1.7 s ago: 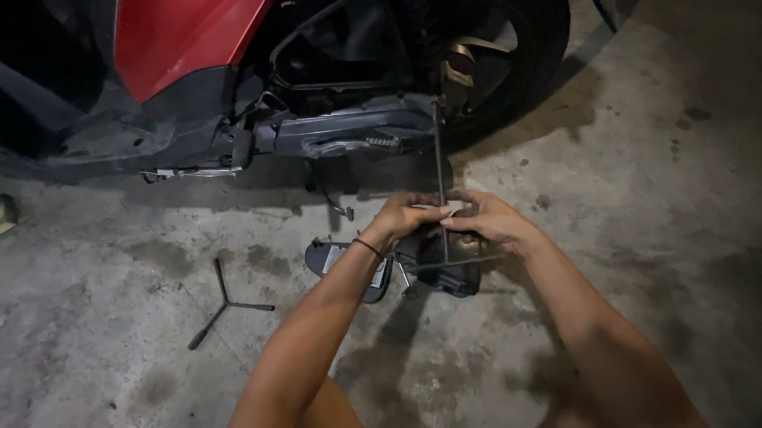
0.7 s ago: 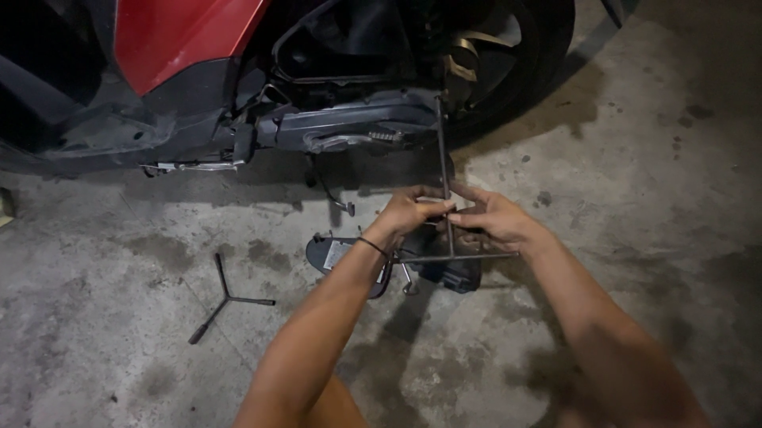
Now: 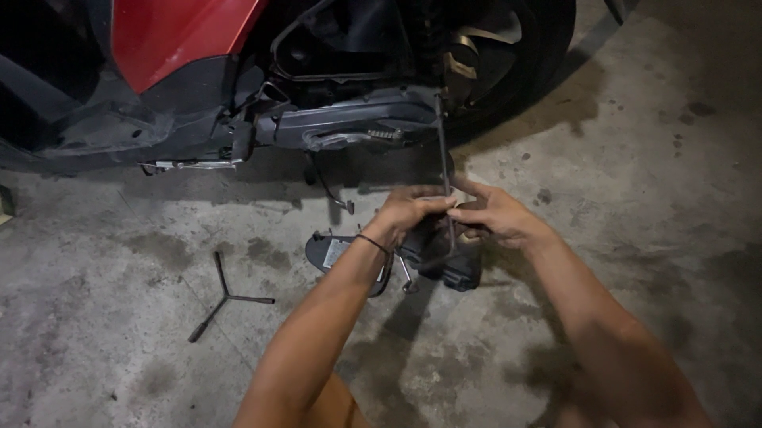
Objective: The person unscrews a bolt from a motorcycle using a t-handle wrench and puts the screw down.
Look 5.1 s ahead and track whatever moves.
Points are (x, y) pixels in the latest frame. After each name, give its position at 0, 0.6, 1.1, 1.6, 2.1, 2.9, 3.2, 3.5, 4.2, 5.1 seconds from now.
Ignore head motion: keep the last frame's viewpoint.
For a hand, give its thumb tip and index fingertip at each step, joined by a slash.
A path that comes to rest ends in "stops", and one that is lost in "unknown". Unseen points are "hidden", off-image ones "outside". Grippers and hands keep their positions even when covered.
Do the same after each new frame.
left hand: (456, 197)/(447, 189) (456, 199)/(445, 189) (464, 205)/(448, 194) (460, 205)/(446, 201) (463, 209)/(447, 208) (470, 208)/(453, 207) (461, 205)/(451, 202) (463, 220)/(449, 219) (462, 212)/(443, 198) (465, 214)/(452, 198)
right hand: (448, 216)/(450, 180) (444, 214)/(446, 190) (446, 214)/(446, 192) (446, 233)/(448, 201) (451, 239)/(451, 205) (451, 229)/(451, 202) (451, 230)/(448, 203) (448, 235)/(449, 204) (446, 232)/(446, 204) (455, 221)/(447, 195)

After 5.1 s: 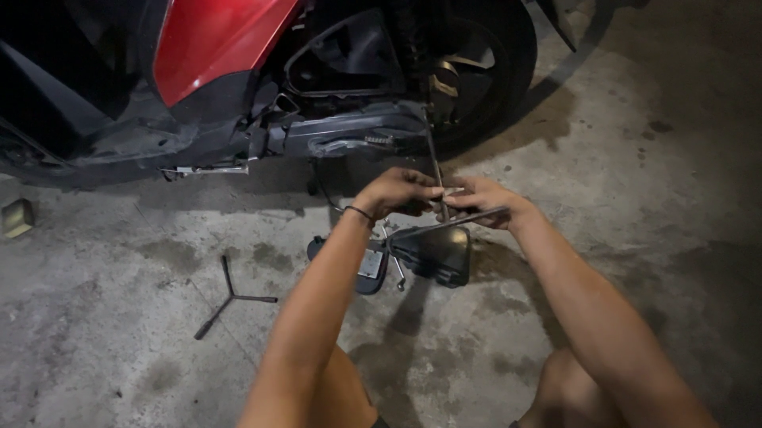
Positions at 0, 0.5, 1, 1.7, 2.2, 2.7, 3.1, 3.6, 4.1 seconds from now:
left hand: (446, 191)/(437, 184) (440, 196)/(430, 191) (441, 192)/(432, 193) (440, 180)/(434, 192) (440, 175)/(433, 190) stops
right hand: (439, 198)/(433, 182) (434, 207)/(433, 190) (430, 213)/(433, 192) (435, 205)/(436, 190) (433, 203)/(436, 187) (441, 201)/(439, 185) (430, 197)/(433, 184) (428, 201)/(433, 184) (426, 204)/(431, 189)

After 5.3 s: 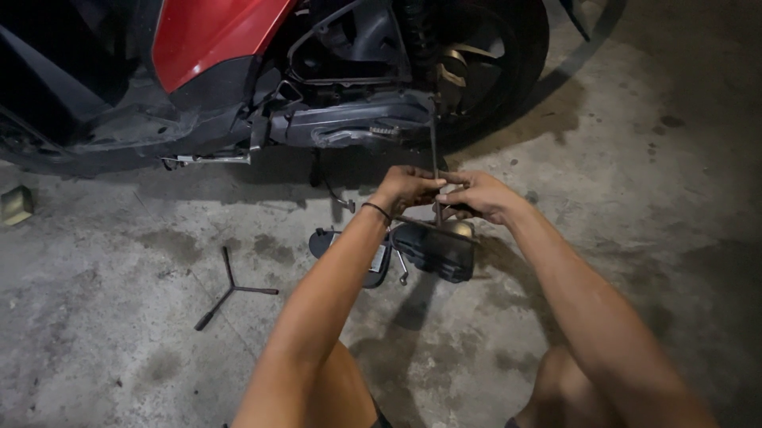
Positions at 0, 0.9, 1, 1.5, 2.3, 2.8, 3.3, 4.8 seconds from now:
metal T-handle wrench: (436, 174) (439, 173) (439, 173) (436, 175) (439, 177) (440, 174) (444, 172) (452, 176)
left hand: (449, 181)/(435, 179) (454, 176)/(442, 178) (451, 176)/(440, 176) (446, 183)/(437, 178) (449, 188)/(439, 192) (444, 182)/(440, 186) (456, 182)/(452, 187) (466, 178)/(458, 182)
right hand: (434, 197)/(436, 176) (435, 201)/(440, 181) (435, 197)/(439, 176) (433, 198)/(439, 180) (439, 200)/(443, 184) (437, 191)/(448, 184) (478, 229)/(489, 238) (469, 227)/(467, 231)

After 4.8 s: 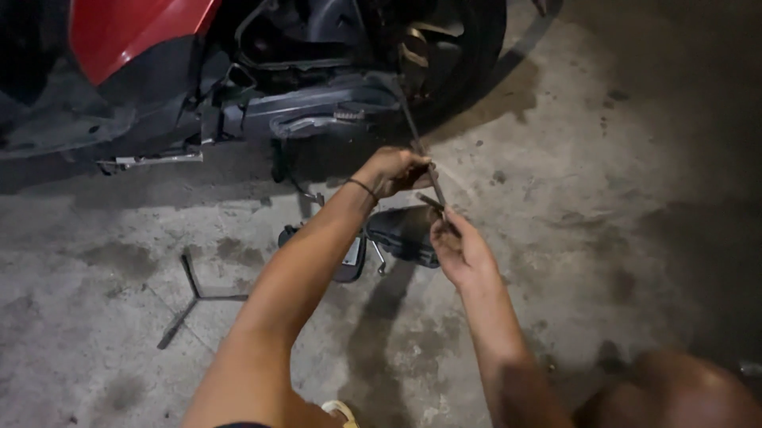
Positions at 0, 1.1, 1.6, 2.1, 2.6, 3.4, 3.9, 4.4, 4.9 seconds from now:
metal T-handle wrench: (425, 159) (427, 162) (425, 165) (424, 165) (418, 161) (406, 162) (404, 161) (401, 159) (409, 158)
left hand: (440, 160)/(431, 166) (433, 150)/(429, 155) (439, 163)/(428, 166) (446, 162)/(427, 175) (434, 167)/(422, 169) (420, 164)/(416, 167) (418, 164)/(414, 172) (414, 158)/(411, 161) (425, 153)/(421, 156)
right hand: (448, 210)/(445, 214) (463, 218)/(447, 208) (454, 221)/(447, 223) (457, 218)/(441, 212) (449, 222)/(441, 217) (444, 224)/(431, 219) (454, 218)/(434, 204) (409, 235)/(386, 222) (445, 226)/(437, 203)

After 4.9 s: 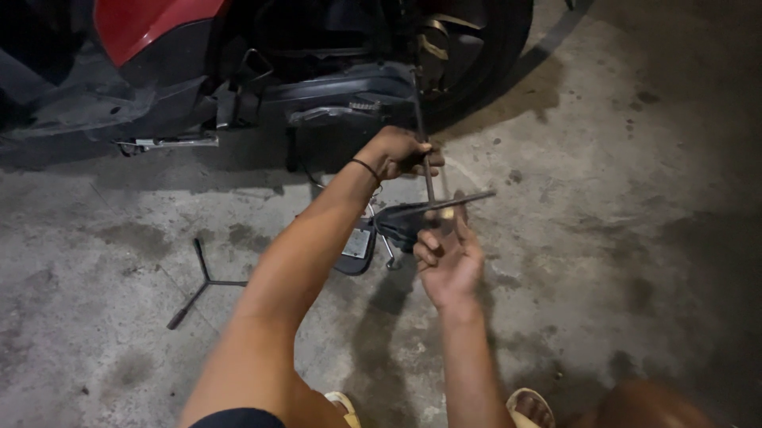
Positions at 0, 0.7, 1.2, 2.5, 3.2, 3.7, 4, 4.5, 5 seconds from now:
left hand: (442, 146)/(438, 149) (433, 145)/(431, 145) (437, 139)/(438, 144) (432, 123)/(432, 133) (453, 134)/(446, 152) (451, 122)/(451, 142) (456, 141)/(459, 152) (456, 144)/(453, 156) (443, 138)/(449, 148)
right hand: (458, 221)/(452, 197) (419, 231)/(411, 214) (469, 218)/(461, 213) (429, 228)/(436, 192) (406, 230)/(418, 202) (452, 230)/(474, 208) (441, 225)/(482, 183) (401, 246)/(421, 211) (398, 237)/(410, 196)

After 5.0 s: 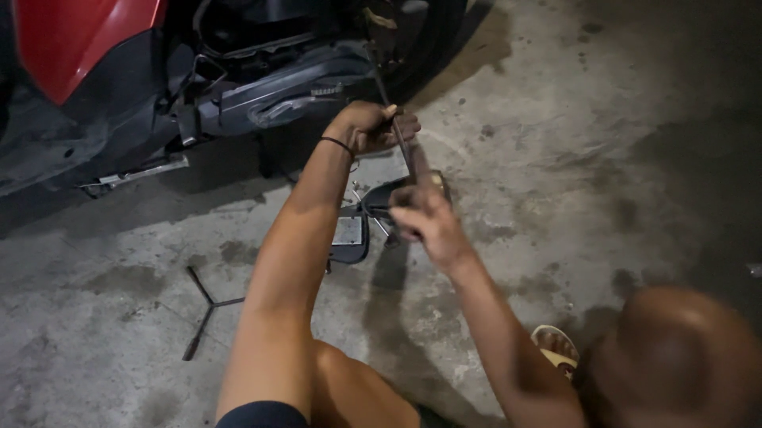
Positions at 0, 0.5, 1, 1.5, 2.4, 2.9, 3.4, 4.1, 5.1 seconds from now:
left hand: (409, 105)/(417, 114) (407, 107)/(411, 122) (414, 107)/(415, 121) (409, 104)/(410, 117) (408, 106)/(407, 121) (401, 106)/(402, 119) (400, 109)/(405, 115) (404, 109)/(408, 112) (415, 109)/(412, 124)
right hand: (391, 206)/(392, 165) (400, 216)/(405, 187) (382, 213)/(409, 154) (388, 224)/(400, 179) (374, 231)/(378, 190) (433, 190)/(437, 162) (369, 236)/(378, 188) (404, 199)/(425, 159) (373, 228)/(380, 183)

